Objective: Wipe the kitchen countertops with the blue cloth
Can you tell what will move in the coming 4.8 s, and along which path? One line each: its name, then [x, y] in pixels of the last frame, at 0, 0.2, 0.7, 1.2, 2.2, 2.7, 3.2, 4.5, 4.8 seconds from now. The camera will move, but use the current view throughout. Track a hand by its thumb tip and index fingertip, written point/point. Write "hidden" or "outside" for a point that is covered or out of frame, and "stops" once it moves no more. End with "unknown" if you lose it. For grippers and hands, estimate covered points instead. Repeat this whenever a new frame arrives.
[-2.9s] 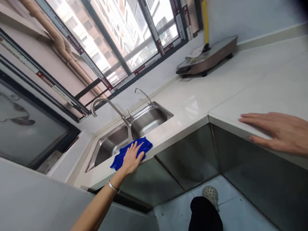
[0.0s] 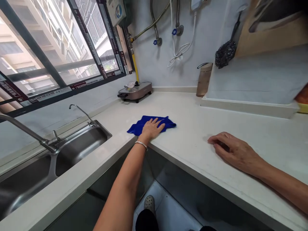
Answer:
blue cloth: [152, 125] [132, 127] [113, 149] [108, 152] [108, 153] [34, 217] [77, 181] [161, 124] [196, 138]
left hand: [164, 126]/[161, 122] [144, 128]/[144, 124] [120, 146]/[124, 141] [122, 157]/[120, 142] [120, 157]/[121, 143] [52, 215]/[59, 190] [88, 184]/[93, 167] [171, 122]/[167, 119] [208, 142]/[208, 133]
right hand: [214, 145]/[210, 144] [216, 143]/[211, 143] [215, 148]/[209, 145] [215, 148]/[209, 146] [221, 148]/[211, 144] [217, 150]/[210, 146] [216, 149]/[210, 144] [217, 145]/[208, 142] [231, 135]/[219, 129]

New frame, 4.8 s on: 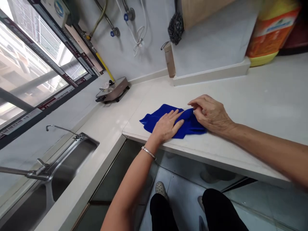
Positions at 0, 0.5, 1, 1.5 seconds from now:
blue cloth: [172, 121] [166, 126] [170, 124] [265, 157]
left hand: [183, 121]/[182, 113] [117, 142]/[116, 133] [113, 158]/[109, 145] [113, 159]/[108, 145]
right hand: [197, 109]/[187, 107] [183, 123]/[176, 117] [151, 129]/[152, 121] [249, 161]/[224, 136]

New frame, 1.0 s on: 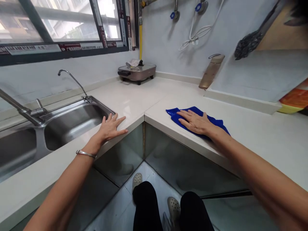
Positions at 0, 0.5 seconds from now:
blue cloth: [197, 122] [283, 173]
right hand: [178, 119]/[176, 113] [265, 173]/[249, 148]

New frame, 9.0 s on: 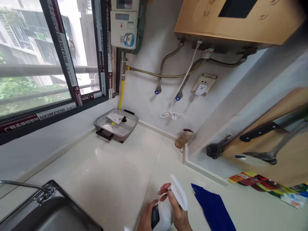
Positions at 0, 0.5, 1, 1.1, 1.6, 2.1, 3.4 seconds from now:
white spray bottle: [167, 209] [156, 210] [120, 220] [114, 218] [108, 210] outside hidden
right hand: [168, 193]/[163, 188] [154, 195]/[151, 187] [106, 204]/[102, 203] [96, 201]/[94, 196] [88, 195]/[91, 184] outside unknown

